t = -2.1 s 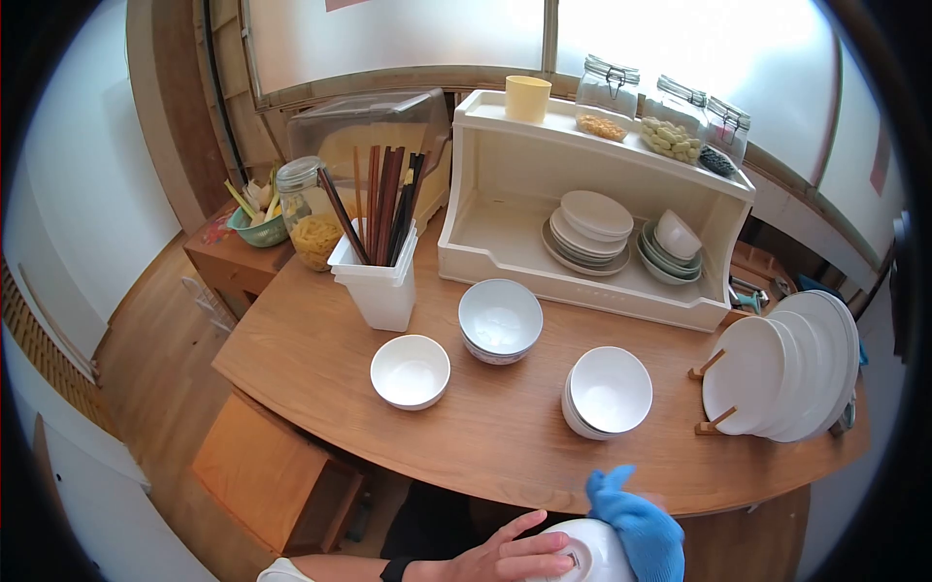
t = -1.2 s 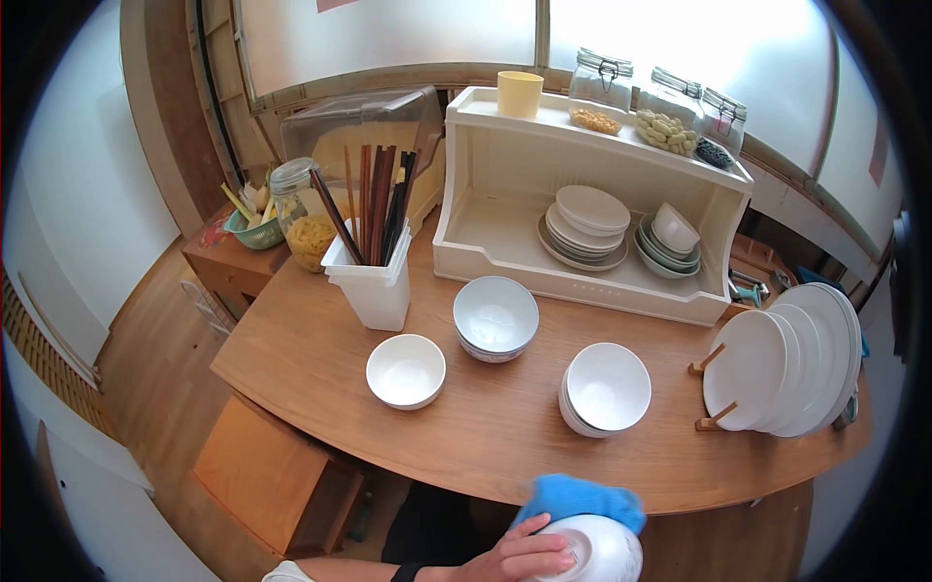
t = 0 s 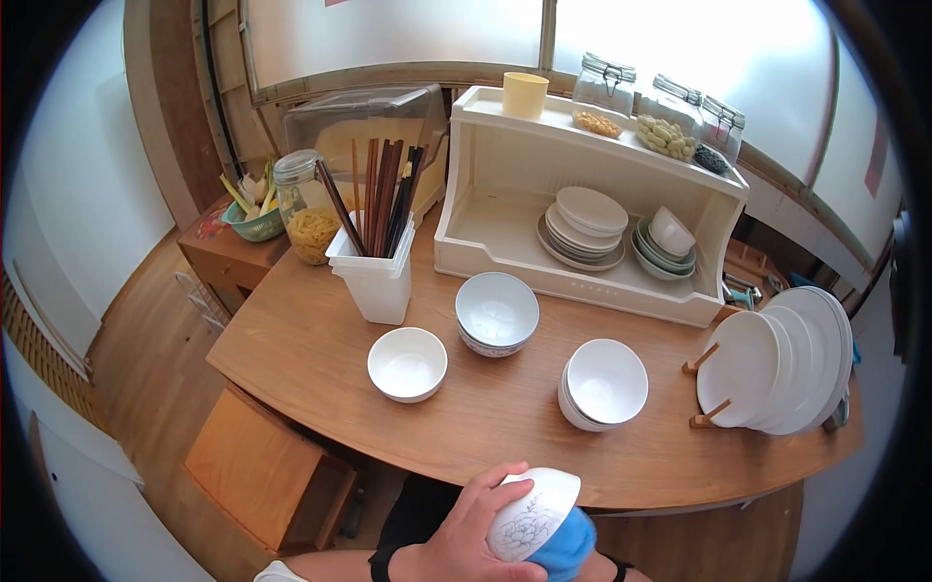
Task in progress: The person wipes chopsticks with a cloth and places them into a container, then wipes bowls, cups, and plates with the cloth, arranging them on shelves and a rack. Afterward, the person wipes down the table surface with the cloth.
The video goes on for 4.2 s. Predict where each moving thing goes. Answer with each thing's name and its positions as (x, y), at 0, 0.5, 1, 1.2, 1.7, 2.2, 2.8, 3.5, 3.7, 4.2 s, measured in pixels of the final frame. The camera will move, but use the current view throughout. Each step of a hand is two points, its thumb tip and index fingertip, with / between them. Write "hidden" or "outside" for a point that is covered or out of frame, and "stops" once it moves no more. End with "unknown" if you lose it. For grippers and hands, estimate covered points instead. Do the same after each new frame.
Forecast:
blue cloth: (565, 546) (659, 506) (603, 534) (598, 506) (612, 523) (686, 496) (673, 500) (644, 508) (640, 509) (667, 497)
white bowl with gray floral pattern: (533, 514) (515, 534) (543, 542) (545, 533) (582, 434) (620, 363) (614, 378) stops
bowl with orange and red pattern: (497, 310) (497, 310) (497, 310) (497, 310) (497, 310) (497, 310) (497, 310) (497, 311) (499, 307) (578, 438)
left hand: (542, 577)/(523, 481) outside/(501, 498) outside/(553, 548) (515, 581)/(519, 536) (535, 400)/(541, 368) (589, 338)/(594, 321) (592, 353)/(582, 351) (474, 294)/(458, 285) (471, 279)/(460, 275) (533, 432)/(548, 410)
right hand: (555, 510)/(562, 484) (623, 496)/(662, 460) (584, 496)/(581, 490) (537, 525)/(541, 485) (580, 526)/(605, 483) (668, 480)/(685, 476) (654, 498)/(668, 494) (625, 492)/(635, 487) (619, 495)/(632, 485) (634, 525)/(655, 496)

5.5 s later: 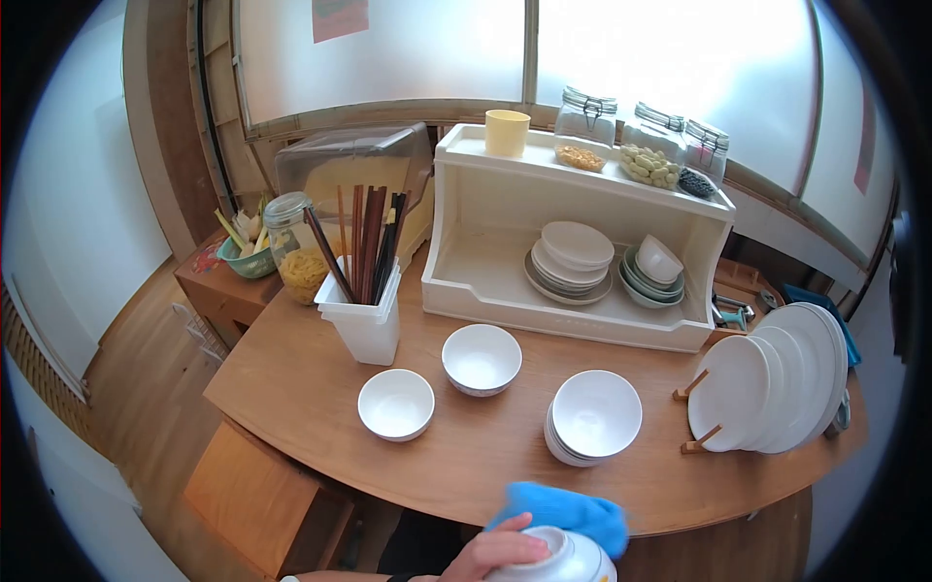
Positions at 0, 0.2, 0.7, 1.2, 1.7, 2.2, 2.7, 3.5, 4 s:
blue cloth: (571, 512) (609, 524) (624, 549) (612, 570) (593, 572) (615, 526) (582, 535) (507, 569) (572, 545)
bowl with orange and red pattern: (556, 559) (544, 559) (554, 566) (539, 577) outside (549, 571) (528, 575) (494, 527) (465, 511)
left hand: outside outside outside outside outside outside outside/(502, 570) (493, 565)/(467, 499) (404, 511)/(431, 468)
right hand: (580, 525)/(566, 512) (585, 520)/(573, 507) (577, 525)/(595, 499) (566, 552)/(562, 537) (550, 570)/(555, 538) (567, 546)/(561, 526) (499, 556)/(509, 517) (489, 563)/(495, 527) (532, 551)/(542, 528)

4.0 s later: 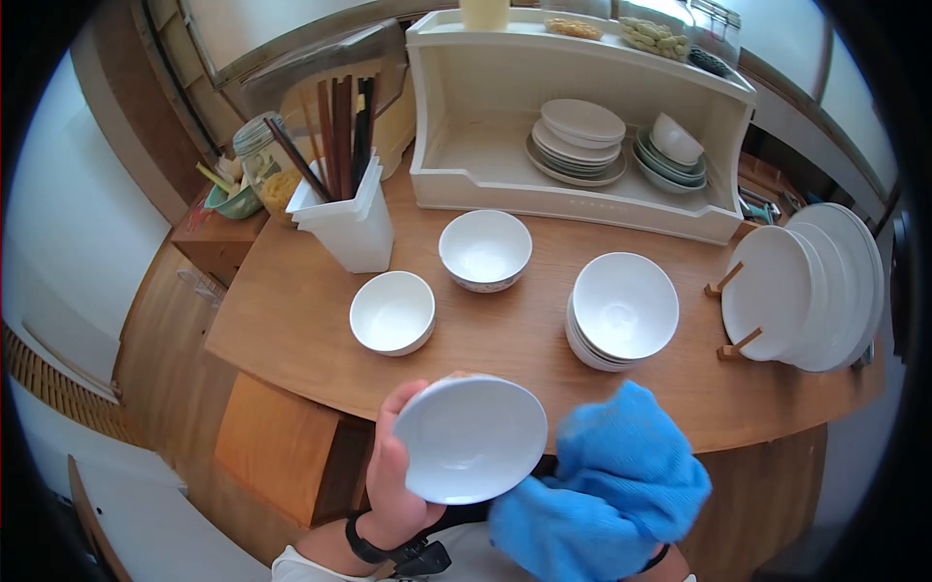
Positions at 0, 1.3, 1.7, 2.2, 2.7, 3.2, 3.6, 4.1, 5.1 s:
blue cloth: (609, 487) (640, 472) (706, 457) (728, 414) (714, 417) (707, 419) (714, 419) (664, 481) (618, 478)
bowl with orange and red pattern: (470, 439) (566, 498) (619, 353) (636, 292) (632, 298) stops
white bowl with blue floral band: (485, 250) (485, 250) (485, 250) (485, 250) (485, 250) (485, 250) (492, 253) (497, 323) (559, 510)
left hand: (390, 447)/(429, 385) (520, 552)/(499, 499) (566, 313)/(566, 280) (598, 257)/(589, 242) (609, 261)/(590, 273) (506, 219)/(483, 193) (453, 242)/(454, 217) (441, 308)/(451, 267) outside
right hand: (557, 496)/(568, 464) (579, 472)/(603, 417) (695, 434)/(698, 407) (696, 439)/(697, 418) (668, 461)/(670, 437) (626, 480)/(628, 453) (626, 482)/(629, 451) (615, 481)/(620, 442) (583, 481)/(565, 449)

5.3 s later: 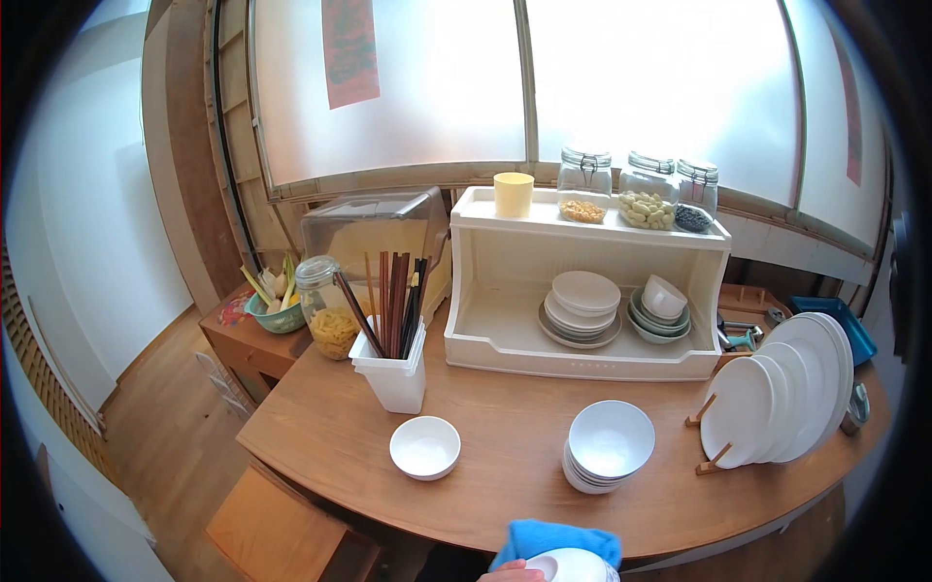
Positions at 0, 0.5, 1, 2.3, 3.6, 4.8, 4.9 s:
blue cloth: (561, 538) (577, 535) hidden hidden (605, 539) (572, 571) (561, 569)
white bowl with blue floral band: (571, 569) (569, 570) (558, 570) hidden (535, 573) (500, 540) (497, 541)

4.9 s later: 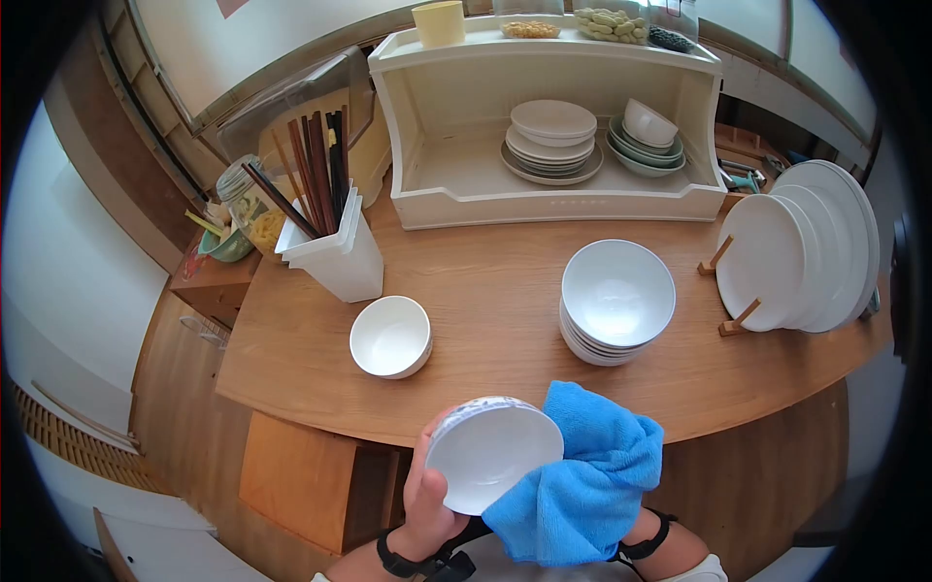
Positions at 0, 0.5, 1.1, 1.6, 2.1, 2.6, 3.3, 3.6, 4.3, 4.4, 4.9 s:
blue cloth: (580, 477) (524, 514) (537, 546) (705, 464) (676, 334) (684, 318) stops
bowl with orange and red pattern: (617, 294) (617, 294) (617, 294) (617, 294) (617, 294) (617, 294) (617, 294) (617, 294) (573, 270) (538, 215) (470, 137)
white bowl with blue floral band: (492, 454) (500, 470) (542, 493) (463, 377) (588, 256) (619, 279) (623, 283) (623, 283) (559, 214) (521, 163) (457, 107)
stack of white bowls: (601, 355) (601, 355) (601, 355) (601, 355) (601, 355) (601, 355) (601, 355) (601, 355) (566, 286) (532, 234) (472, 150)
left hand: (430, 464)/(465, 415) (495, 540)/(459, 437) (555, 566)/(517, 494) (377, 370)/(426, 319) (552, 218)/(563, 215) (580, 245)/(569, 226) (559, 246)/(574, 266) (550, 266)/(570, 279) (482, 208)/(521, 213) (442, 151)/(493, 161) (407, 102)/(438, 119)
right hand: (535, 475)/(552, 433) (527, 501)/(519, 468) (519, 518)/(517, 472) (695, 466)/(708, 408) (737, 343)/(747, 287) (690, 281)/(684, 243) (702, 309)/(701, 270) (662, 397)/(679, 320) (559, 301)/(584, 223) (522, 245)/(552, 177) (451, 148)/(476, 111)

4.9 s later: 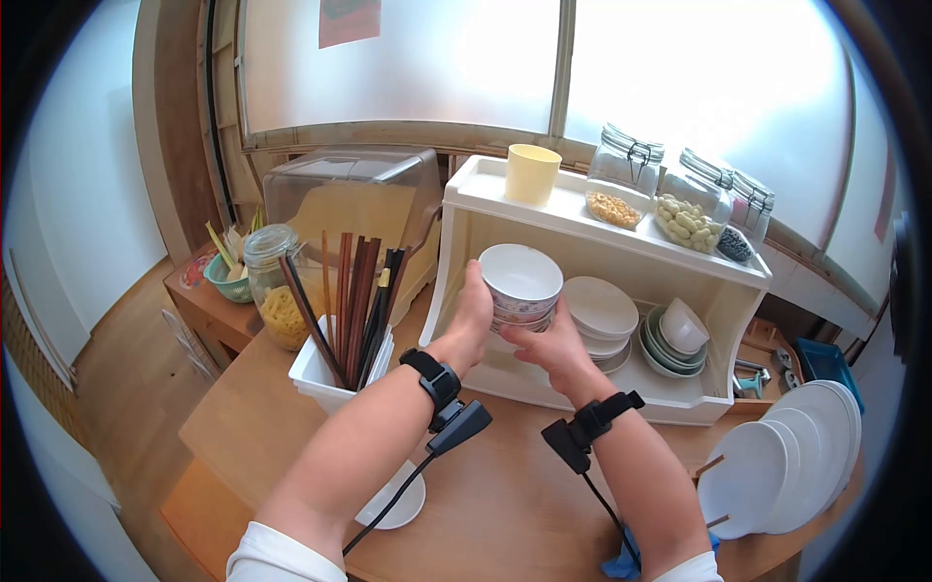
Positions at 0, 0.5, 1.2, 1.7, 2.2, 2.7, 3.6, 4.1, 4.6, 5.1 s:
bowl with orange and red pattern: (520, 313) (496, 314) (494, 302) stops
white bowl with blue floral band: (520, 279) (497, 285) (497, 275) stops
stack of white bowls: (517, 326) (496, 327) stops
stack of plates and shallow dishes: (599, 323) (599, 323) (599, 323) (599, 323) (592, 321) (604, 319) (557, 475) stops
small white bowl: (399, 501) (399, 501) (399, 501) (399, 501) (399, 501) (399, 501) (399, 501) (399, 501) (363, 486) (467, 322)
left hand: (474, 260)/(494, 279) (456, 276)/(482, 280) (455, 266)/(470, 276) (563, 306)/(534, 313) (573, 298)/(550, 303) (572, 308)/(554, 299) (515, 466)/(493, 432) (506, 506)/(481, 469) (373, 569)/(365, 549) (383, 573)/(381, 560)
right hand: (502, 330)/(536, 289) (481, 327)/(513, 292) (493, 317)/(529, 295) (632, 322)/(636, 334) (616, 314)/(617, 314) (634, 323)/(629, 316) (589, 489)/(588, 464) (594, 498)/(624, 462) (358, 529)/(383, 453) (425, 371)/(489, 284)

